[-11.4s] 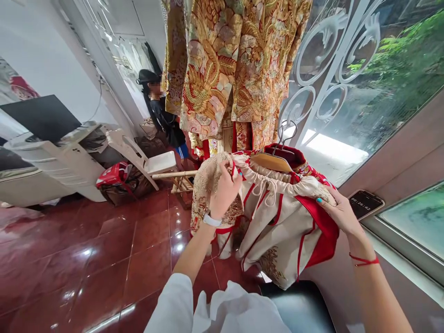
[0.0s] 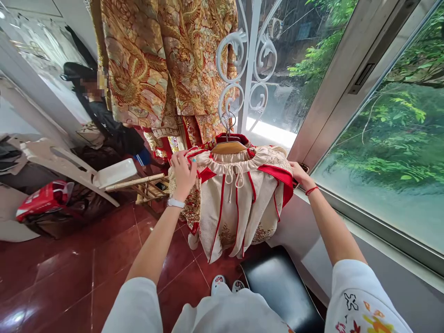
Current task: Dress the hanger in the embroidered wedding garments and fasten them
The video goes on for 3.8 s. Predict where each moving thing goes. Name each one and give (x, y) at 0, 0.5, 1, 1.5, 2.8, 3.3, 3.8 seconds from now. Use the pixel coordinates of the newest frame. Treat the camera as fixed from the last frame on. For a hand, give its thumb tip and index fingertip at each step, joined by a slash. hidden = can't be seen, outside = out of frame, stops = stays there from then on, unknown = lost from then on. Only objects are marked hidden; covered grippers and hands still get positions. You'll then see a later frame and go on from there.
gold-embroidered cream jacket with red trim: (191, 185) (237, 171) (237, 172) (237, 170) (233, 167) (237, 173) (233, 169)
left hand: (190, 160)/(189, 153) (286, 168)/(290, 161) (281, 175)/(281, 171) (271, 171)/(276, 168) (273, 172)/(276, 166) (275, 164)/(279, 160) (270, 173)/(272, 172)
right hand: (277, 165)/(279, 166) (293, 165)/(289, 170) (291, 157)/(291, 165) (291, 182)/(297, 181) unknown

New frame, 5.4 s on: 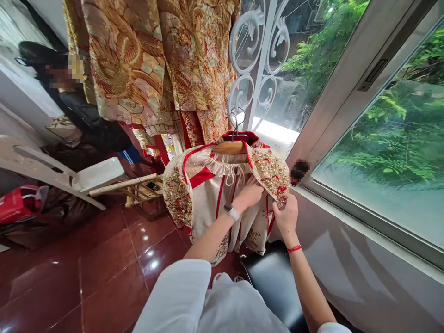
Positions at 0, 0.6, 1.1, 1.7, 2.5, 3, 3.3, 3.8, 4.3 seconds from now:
gold-embroidered cream jacket with red trim: (239, 176) (222, 174) (225, 179) (229, 180) (228, 184) (231, 179) (234, 180) (234, 185) (236, 183)
right hand: (275, 201)/(277, 197) (272, 166)/(269, 165) (268, 198)/(278, 188) (262, 223)/(263, 215) (286, 176)/(286, 170) (283, 157)/(281, 160) (270, 221)/(278, 216) (247, 240)/(247, 245) (239, 230)/(241, 234)

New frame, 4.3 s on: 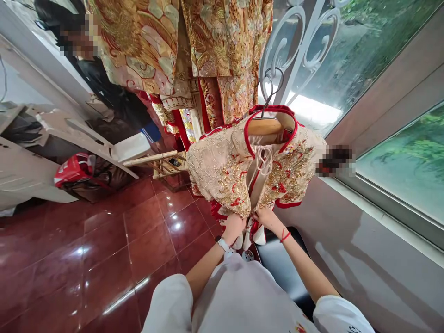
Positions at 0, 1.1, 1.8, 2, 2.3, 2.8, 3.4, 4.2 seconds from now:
left hand: (245, 217)/(245, 220) (211, 204)/(205, 202) (213, 205)/(212, 204) (228, 216)/(226, 215) (243, 234)/(239, 234) (249, 229)/(242, 232) (248, 230)/(244, 231) (248, 231)/(244, 230)
right hand: (254, 214)/(255, 218) (279, 210)/(281, 212) (274, 226)/(275, 222) (261, 229)/(266, 226) (244, 237)/(248, 239) (253, 233)/(254, 233) stops

